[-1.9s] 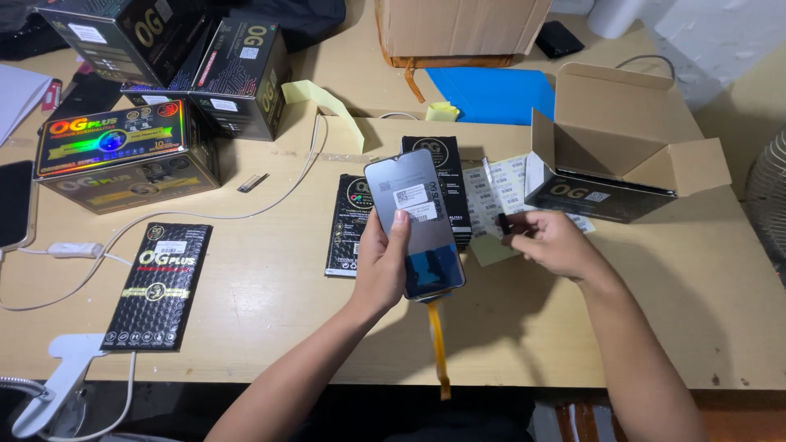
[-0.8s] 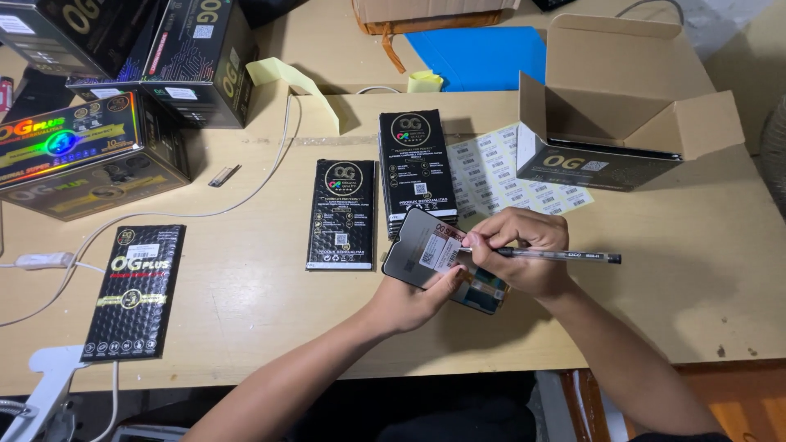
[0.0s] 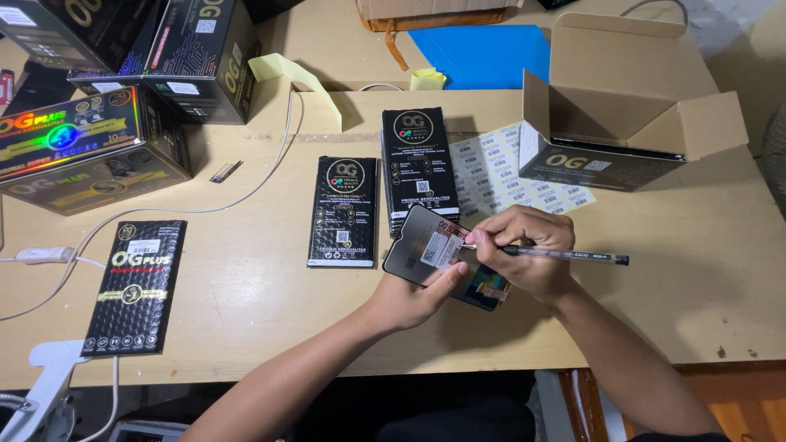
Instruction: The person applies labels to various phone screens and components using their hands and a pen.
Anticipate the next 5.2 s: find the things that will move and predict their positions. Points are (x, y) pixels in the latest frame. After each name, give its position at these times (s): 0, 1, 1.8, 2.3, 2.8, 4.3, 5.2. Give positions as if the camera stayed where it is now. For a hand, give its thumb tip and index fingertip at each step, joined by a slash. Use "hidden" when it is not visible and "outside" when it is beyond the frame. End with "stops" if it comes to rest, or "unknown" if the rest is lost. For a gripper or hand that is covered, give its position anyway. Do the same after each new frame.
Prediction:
phone screen with grey back and flex cable: (445, 258) (443, 258) (429, 243) (465, 249) (495, 208) hidden hidden
black pen: (548, 253) (549, 257) (474, 226) hidden hidden hidden (467, 248)
black OG screen pouch: (343, 212) (343, 212) (343, 212) (343, 212) (342, 208) (455, 211) (624, 145)
left hand: (474, 261)/(470, 239) (471, 260)/(469, 245) (438, 241)/(425, 208) (404, 204)/(410, 193) (369, 221)/(319, 161) (454, 256)/(415, 177) (396, 198)/(380, 186)
right hand: (472, 230)/(493, 251) (472, 230)/(494, 254) (476, 213)/(491, 192) (500, 210)/(481, 173) (543, 170)/(540, 131) (494, 224)/(523, 171) (580, 140)/(579, 113)

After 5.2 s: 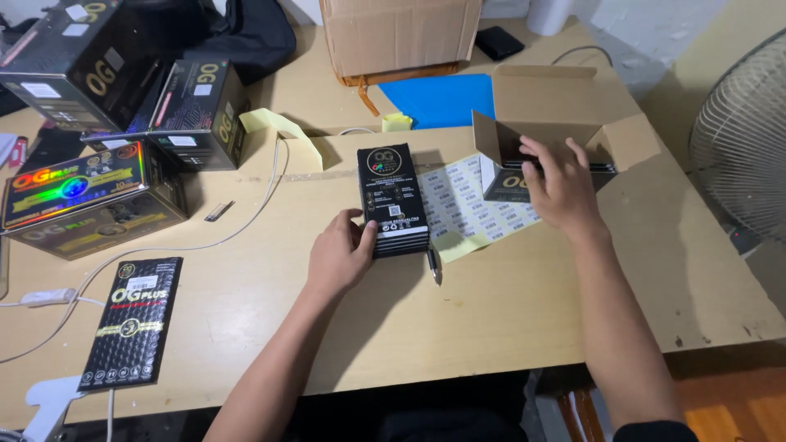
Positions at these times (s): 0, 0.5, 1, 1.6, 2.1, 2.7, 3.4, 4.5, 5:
black OG screen pouch: (392, 192) (424, 215) (394, 235) (366, 225) (325, 246) stops
black phone screen: hidden hidden hidden (461, 182) (433, 189) (404, 194) (387, 186) (395, 195) (384, 181)
clear printed protective film: hidden hidden hidden (461, 182) (433, 189) (404, 194) (392, 257) (404, 262) (416, 233)
left hand: (374, 223)/(360, 214) (365, 229)/(378, 212) (414, 268)/(387, 190) (389, 258)/(367, 187) (355, 210)/(368, 200) (371, 222)/(362, 195) (371, 232)/(365, 221) (359, 256)/(355, 236) (371, 230)/(362, 204)
right hand: (525, 163)/(522, 141) (493, 200)/(489, 163) (460, 224)/(440, 212) (523, 167)/(504, 178) (494, 181)/(474, 181) (473, 202)/(472, 198) (431, 280)/(430, 281) (462, 258)/(458, 254) (480, 221)/(481, 218)

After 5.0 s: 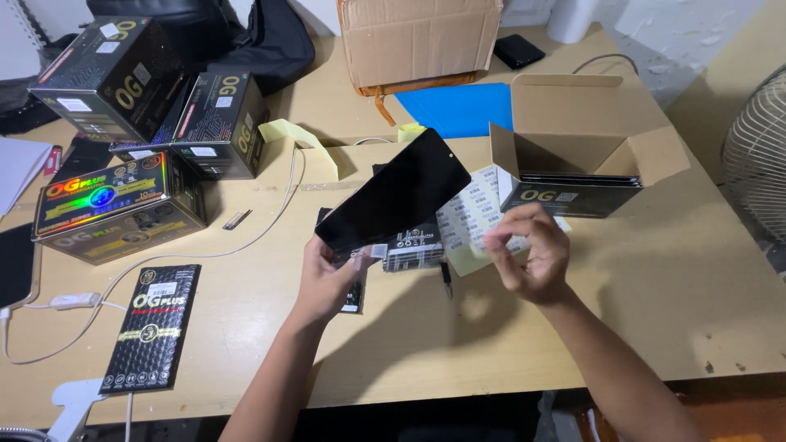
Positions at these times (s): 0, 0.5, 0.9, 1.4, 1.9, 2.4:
black phone screen: (393, 196) (427, 269) (430, 269) (438, 247) (416, 215) (436, 227)
clear printed protective film: (424, 249) (432, 251) (433, 244) (449, 241) (416, 215) (436, 227)
left hand: (379, 246)/(370, 220) (390, 259)/(398, 268) (377, 246)/(386, 269) (386, 248)/(405, 257) (361, 231)/(385, 217) (388, 249)/(411, 224)
right hand: (489, 238)/(491, 235) (500, 222)/(502, 231) (507, 218)/(507, 227) (522, 225)/(522, 231) (513, 205)/(511, 206) (437, 277)/(417, 255)

